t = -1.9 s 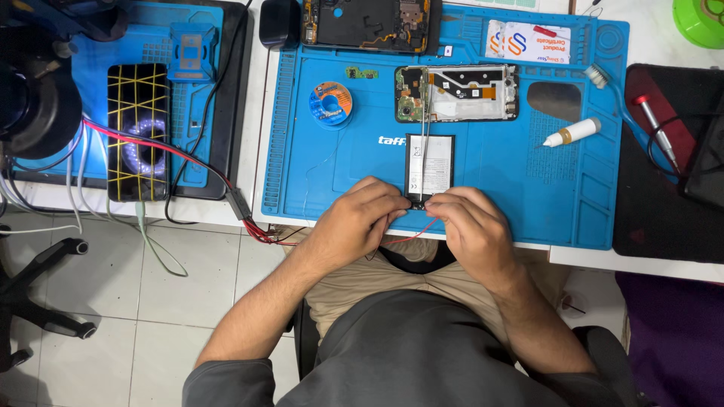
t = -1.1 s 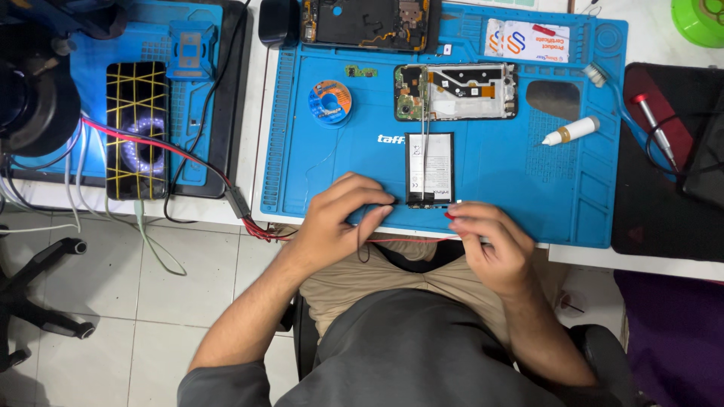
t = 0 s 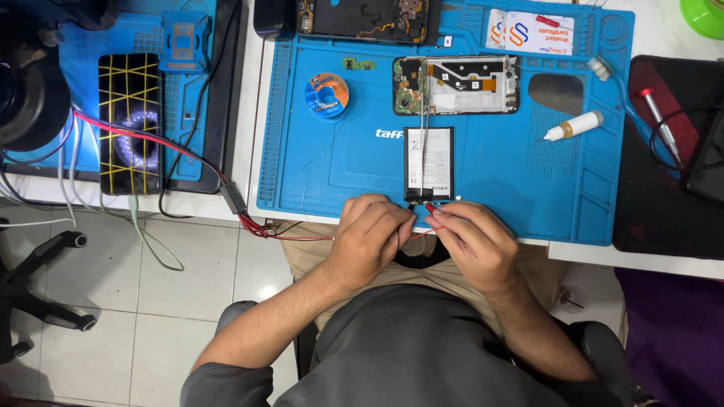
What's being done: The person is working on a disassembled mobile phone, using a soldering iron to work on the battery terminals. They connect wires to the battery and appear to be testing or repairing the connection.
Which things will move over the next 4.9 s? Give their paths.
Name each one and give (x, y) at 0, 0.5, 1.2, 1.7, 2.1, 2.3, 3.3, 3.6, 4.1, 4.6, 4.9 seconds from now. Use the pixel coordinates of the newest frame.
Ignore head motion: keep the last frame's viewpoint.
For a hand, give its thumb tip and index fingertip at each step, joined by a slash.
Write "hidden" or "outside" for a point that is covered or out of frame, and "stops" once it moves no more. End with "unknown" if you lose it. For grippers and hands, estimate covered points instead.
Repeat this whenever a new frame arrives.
black alligator clip lead: (411, 208) (409, 206) (409, 207) (410, 207) (411, 206) (410, 206) (392, 194) (384, 193) (407, 205) stops
red alligator clip lead: (430, 208) (429, 207) (427, 208) (427, 208) (427, 208) (427, 208) (423, 213) (436, 226) (431, 207) stops
left hand: (411, 222)/(408, 217) (412, 222)/(409, 214) (411, 224)/(411, 213) (411, 224)/(411, 213) (411, 223)/(410, 214) (411, 224)/(410, 214) (386, 201)/(392, 189) (383, 199)/(383, 179) (401, 213)/(398, 203) stops
right hand: (430, 219)/(441, 212) (424, 220)/(435, 211) (423, 221)/(433, 213) (422, 223)/(432, 215) (424, 221)/(433, 214) (424, 221)/(433, 215) (418, 222)/(427, 206) (456, 228)/(440, 216) (442, 210)/(447, 206) (439, 211)/(436, 204) (439, 211)/(435, 205)

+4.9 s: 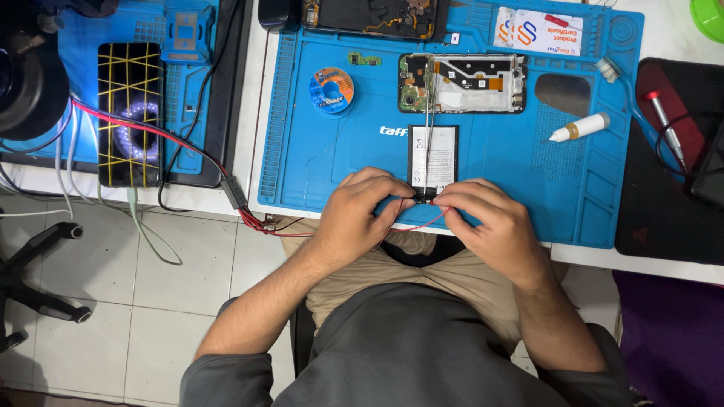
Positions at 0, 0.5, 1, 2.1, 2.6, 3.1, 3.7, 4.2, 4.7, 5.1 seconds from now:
black alligator clip lead: (415, 198) (416, 197) (416, 198) (403, 198) (413, 201) (416, 194) (423, 185) (421, 186) (409, 193) (417, 194)
left hand: (406, 205)/(405, 198) (405, 204)/(407, 197) (402, 205)/(408, 200) (402, 207)/(400, 192) (402, 203)/(406, 193) (403, 198)/(407, 188) (402, 193)/(414, 182) (402, 195)/(413, 184) (405, 196)/(405, 187) (405, 198)/(408, 189)
right hand: (445, 207)/(441, 200) (443, 205)/(440, 199) (441, 212)/(435, 201) (455, 209)/(454, 203) (444, 199)/(436, 198) (441, 197)/(438, 196) (452, 194)/(441, 187) (454, 195)/(442, 189) (456, 193)/(453, 194) (450, 192)/(446, 194)

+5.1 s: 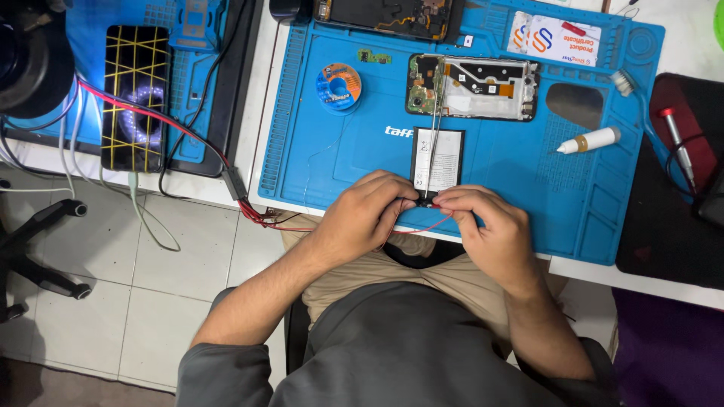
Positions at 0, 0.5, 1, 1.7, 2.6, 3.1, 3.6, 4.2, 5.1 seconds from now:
black alligator clip lead: (419, 201) (421, 194) (423, 192) (424, 196) (419, 204) (424, 205) (425, 205) (425, 204) (399, 193)

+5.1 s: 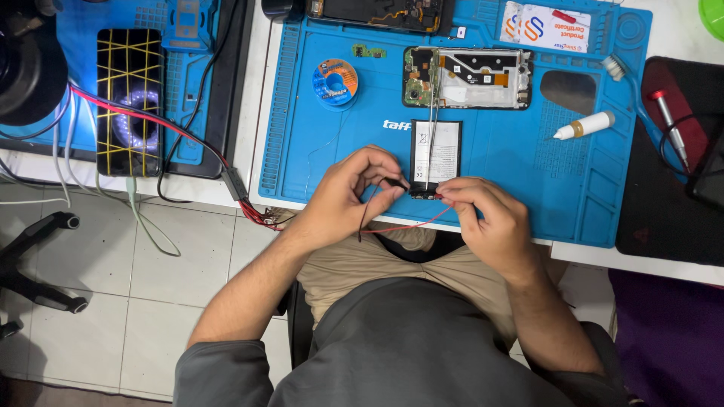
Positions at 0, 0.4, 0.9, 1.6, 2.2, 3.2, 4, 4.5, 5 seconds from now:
black alligator clip lead: (395, 183) (408, 187) (418, 189) stops
left hand: (400, 194)/(399, 174) (406, 191)/(409, 170) (409, 188)/(412, 182) (408, 193)/(413, 188) (405, 198)/(410, 192) (406, 192)/(413, 185) (413, 191)/(412, 184) (416, 193)/(413, 187) (416, 194)/(415, 190)

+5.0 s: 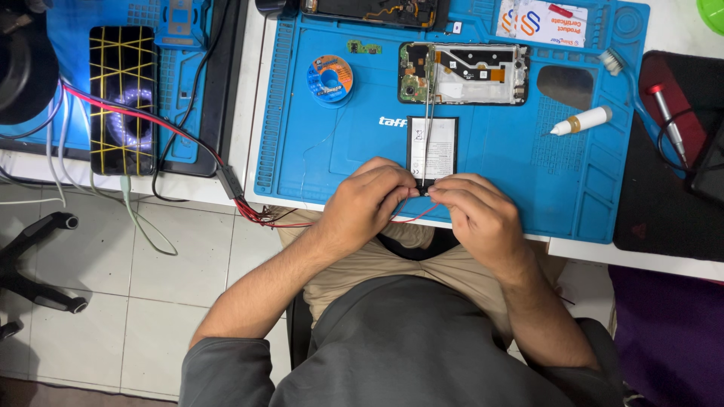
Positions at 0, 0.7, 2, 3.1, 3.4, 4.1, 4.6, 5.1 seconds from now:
black alligator clip lead: (419, 189) (416, 188) (419, 189) (245, 79) (261, 52) stops
red alligator clip lead: (431, 193) (436, 192) (433, 191) (353, 67) (344, 36) (341, 27) stops
left hand: (413, 193)/(411, 189) (408, 189)/(407, 183) (411, 192)/(409, 190) (244, 78)/(244, 64) (251, 73)/(262, 61) (543, 107)/(576, 88) (707, 160)/outside outside/(667, 351)
right hand: (443, 193)/(436, 192) (449, 188)/(447, 190) (446, 194)/(438, 191) (385, 67)/(355, 59) (348, 31)/(343, 35) outside outside outside

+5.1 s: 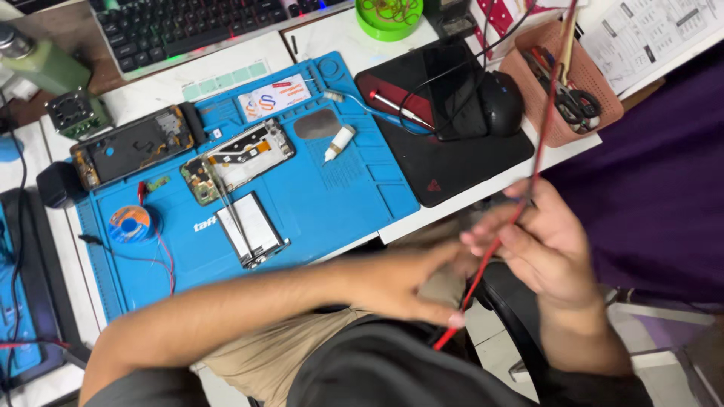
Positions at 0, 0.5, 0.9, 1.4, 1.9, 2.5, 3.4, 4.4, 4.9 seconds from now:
black alligator clip lead: (89, 239) (89, 239) (89, 239) (89, 239) (89, 239) (89, 239) (89, 239) (100, 234) (52, 277)
red multimeter probe: (472, 288) (252, 265) (255, 226) (286, 218) (278, 224) (276, 229) (281, 227) hidden hidden
black multimeter probe: hidden (246, 236) (227, 204) (217, 222) (220, 225) (224, 222) (227, 221) hidden hidden
left hand: (455, 319)/(475, 250) (252, 246)/(257, 229) (221, 208)/(232, 194) (227, 242)/(231, 223) (236, 241)/(228, 231) (237, 242)/(230, 231) (243, 238)/(237, 227) (80, 259)/(96, 234) (38, 296)/(29, 283)
right hand: (510, 231)/(510, 190) (290, 213)/(274, 182) (257, 247)/(243, 210) (277, 235)/(276, 217) (272, 244)/(270, 227) (268, 248)/(266, 235) (278, 242)/(272, 223) (399, 131)/(380, 117) (138, 200)/(127, 203)

